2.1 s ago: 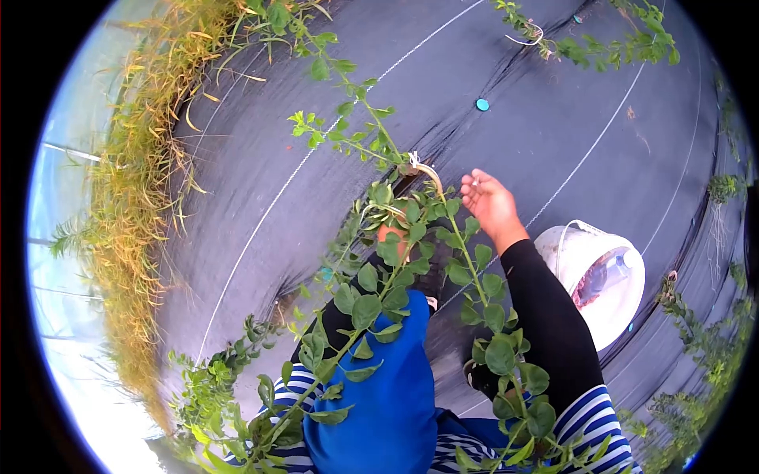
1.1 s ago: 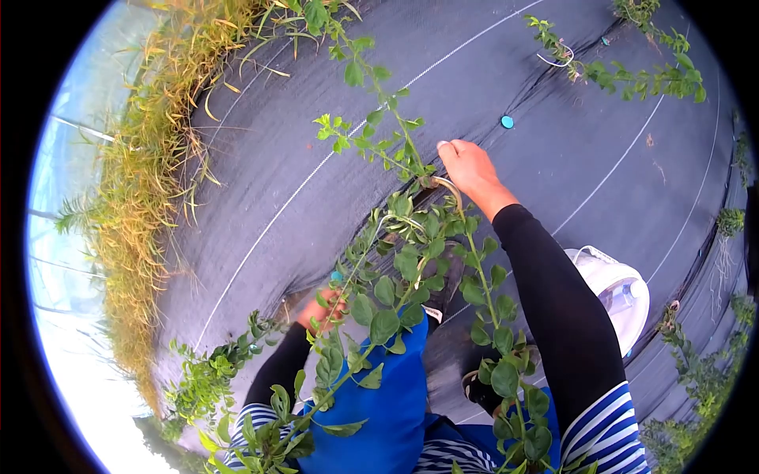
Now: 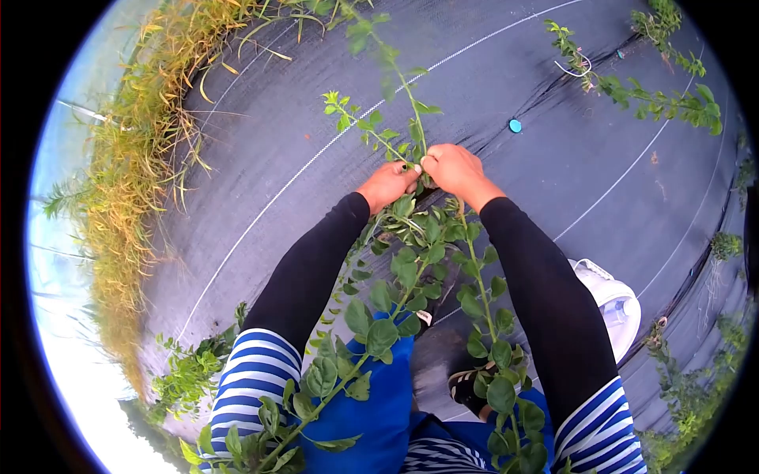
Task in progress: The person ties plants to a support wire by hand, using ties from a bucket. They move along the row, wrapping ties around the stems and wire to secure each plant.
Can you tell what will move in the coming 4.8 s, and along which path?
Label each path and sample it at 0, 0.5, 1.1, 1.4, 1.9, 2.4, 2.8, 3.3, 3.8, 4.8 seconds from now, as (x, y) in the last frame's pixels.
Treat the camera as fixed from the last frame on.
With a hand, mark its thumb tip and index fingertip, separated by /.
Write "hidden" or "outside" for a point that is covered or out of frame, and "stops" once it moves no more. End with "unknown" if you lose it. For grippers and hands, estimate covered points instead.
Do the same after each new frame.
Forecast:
forked leafy shoot: (397, 90) (444, 107) (406, 90) (379, 91) (359, 75) (348, 72) (368, 81) stops
bunch of pink ties: hidden hidden hidden hidden hidden hidden (249, 259) (222, 473) outside outside
small green leaf: hidden hidden hidden hidden hidden hidden hidden (268, 291) (350, 331) (474, 372)
left hand: (422, 170)/(411, 187) (423, 166)/(420, 182) (430, 168)/(429, 172) (428, 173)/(423, 172) (416, 155)/(405, 149) (295, 143)/(270, 119) (223, 232)/(256, 235) (204, 464)/outside outside outside
right hand: (428, 161)/(435, 165) (432, 156)/(432, 164) (441, 165)/(442, 168) (447, 181)/(452, 182) (445, 178)/(449, 175) (492, 188)/(493, 194) (576, 295)/(557, 302) (477, 470)/(468, 465) outside outside

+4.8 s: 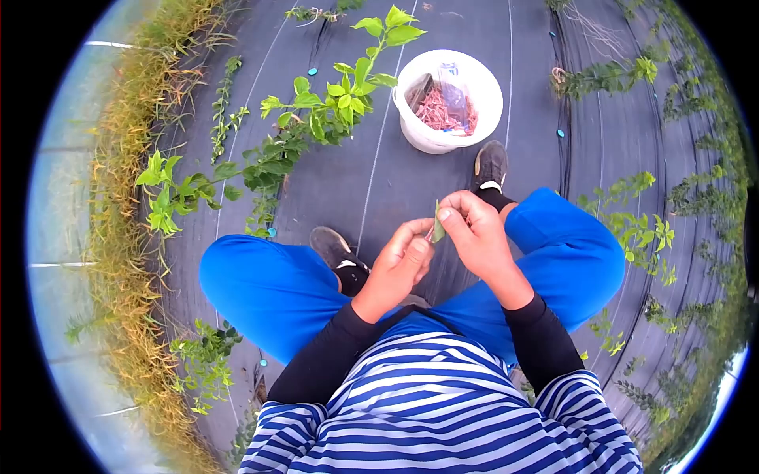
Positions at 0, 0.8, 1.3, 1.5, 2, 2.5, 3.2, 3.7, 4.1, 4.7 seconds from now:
bunch of pink ties: (428, 237) (392, 244) (414, 218) hidden hidden hidden hidden hidden hidden hidden
left hand: (422, 236)/(438, 238) (388, 228)/(398, 233) (405, 190)/(424, 203) (417, 92)/(439, 101) (220, 351)/(268, 337) (211, 208)/(215, 199) (265, 174)/(261, 180) (267, 174)/(264, 178) (264, 172)/(264, 173) (263, 168)/(263, 171)
right hand: (443, 211)/(441, 213) (454, 209)/(453, 203) (445, 186)/(445, 185) (477, 102)/(474, 104) (474, 101)/(472, 94) (384, 181)/(385, 176) (301, 205)/(297, 202) (262, 200)/(267, 211) (297, 222)/(296, 226) (288, 218)/(284, 207)

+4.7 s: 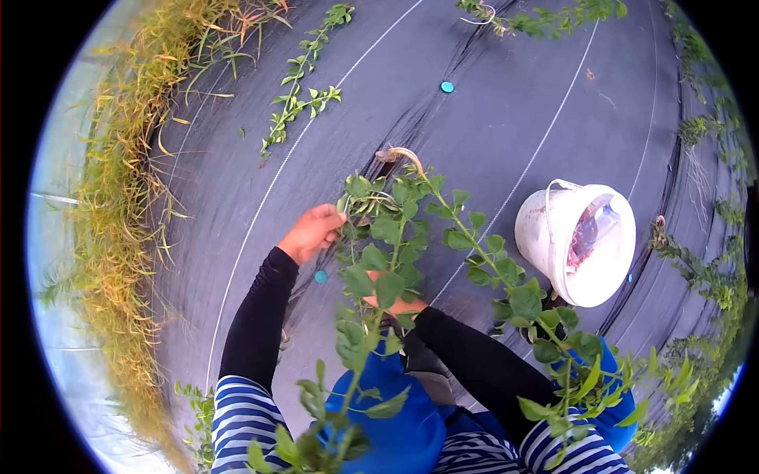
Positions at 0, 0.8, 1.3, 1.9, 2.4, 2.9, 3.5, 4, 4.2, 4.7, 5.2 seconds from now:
bent white support wire: (352, 243) (378, 249) (403, 256) (429, 261) (373, 222) (302, 172) (255, 12) (235, 232) (242, 274) hidden hidden
left hand: (345, 216)/(343, 218) (378, 255)/(372, 249) (426, 253)/(421, 245) (414, 268)/(411, 259) (373, 299)/(379, 289) (247, 180)/(240, 184) (151, 22)/(144, 31) (229, 314)/(230, 313) (261, 332)/(268, 331) outside unknown
right hand: (358, 294)/(355, 272) (381, 287)/(375, 279) (437, 220)/(423, 220) (444, 282)/(443, 281) (375, 328)/(372, 325) (442, 325)/(440, 320) (495, 305)/(495, 302) (475, 335)/(474, 328) (477, 333)/(477, 328) outside outside

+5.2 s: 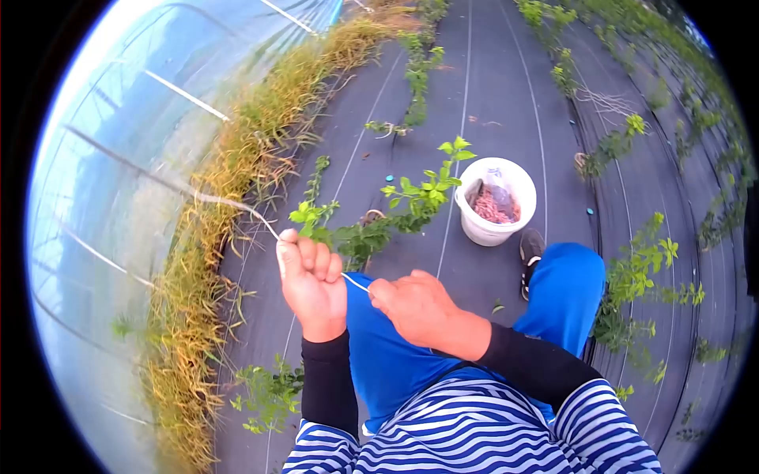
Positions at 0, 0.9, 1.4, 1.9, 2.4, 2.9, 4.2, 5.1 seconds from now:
white plastic bucket: (496, 200) (496, 200) (496, 200) (496, 200) (496, 200) (496, 203) (489, 87) (489, 87)
bent white support wire: (243, 207) (426, 234) (507, 225) (682, 98) hidden hidden hidden hidden
left hand: (282, 244)/(295, 233) (327, 132)/(349, 111) (431, 57)/(435, 47) (513, 245)/(489, 203) (506, 292)/(506, 260) (422, 110)/(395, 100) (487, 21)/(472, 16) (534, 89)/(535, 86)
right hand: (378, 301)/(383, 296) (494, 312)/(498, 304) (543, 315)/(543, 308) (677, 123)/(684, 136) (606, 210)/(603, 210) (528, 192)/(531, 195) (525, 67)/(524, 72) (582, 162)/(582, 173)

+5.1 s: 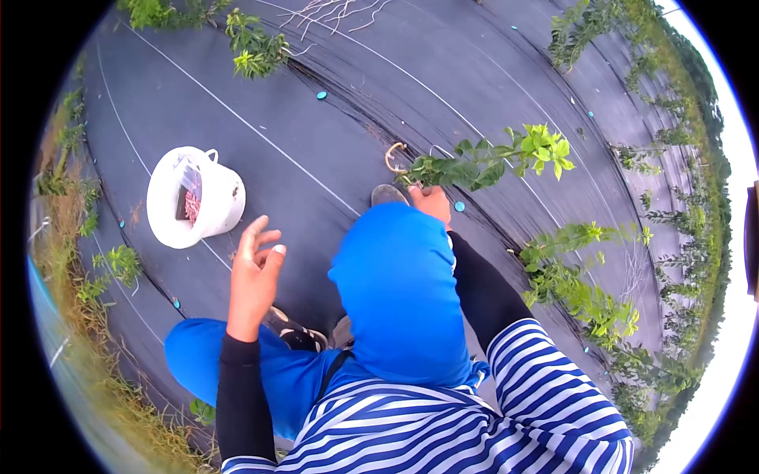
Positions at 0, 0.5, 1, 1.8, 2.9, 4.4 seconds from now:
left hand: (279, 248)/(265, 218) (380, 207)/(380, 203) (405, 178)/(410, 186) (409, 190)/(414, 185) (407, 190)/(410, 191) (406, 176)/(407, 184)
right hand: (413, 189)/(422, 195) (417, 187)/(420, 198) (464, 191)/(451, 190) (433, 169)/(435, 176) (442, 185)/(441, 189) (432, 187)/(425, 197)

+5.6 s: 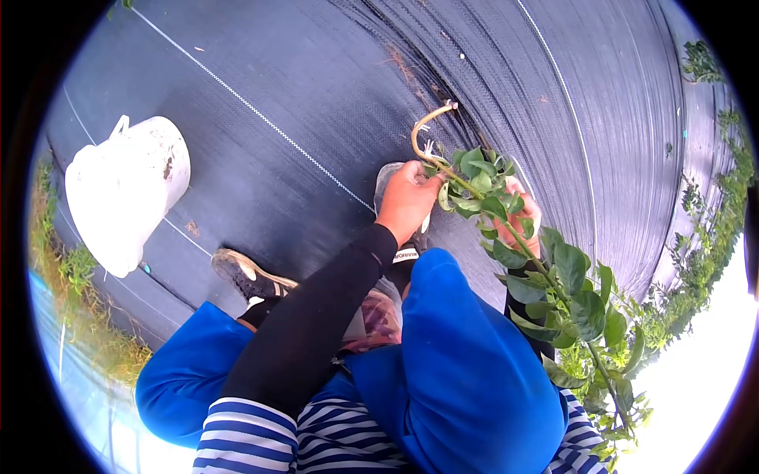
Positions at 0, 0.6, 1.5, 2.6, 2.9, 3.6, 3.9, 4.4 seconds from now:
small bunch of pink ties: hidden (428, 189) (375, 125) (360, 139) (356, 142) (226, 430) hidden hidden
small bunch of pink ties: hidden (536, 129) hidden (526, 154) hidden hidden hidden hidden
left hand: (442, 177)/(435, 179) (419, 195)/(417, 192) (378, 123)/(386, 116) (415, 108)/(421, 120) (350, 118)/(364, 133) (187, 427)/(216, 430) outside outside
right hand: (516, 194)/(495, 189) (554, 135)/(531, 112) (436, 147)/(431, 150) (537, 153)/(518, 148) (516, 245)/(500, 233) outside outside outside

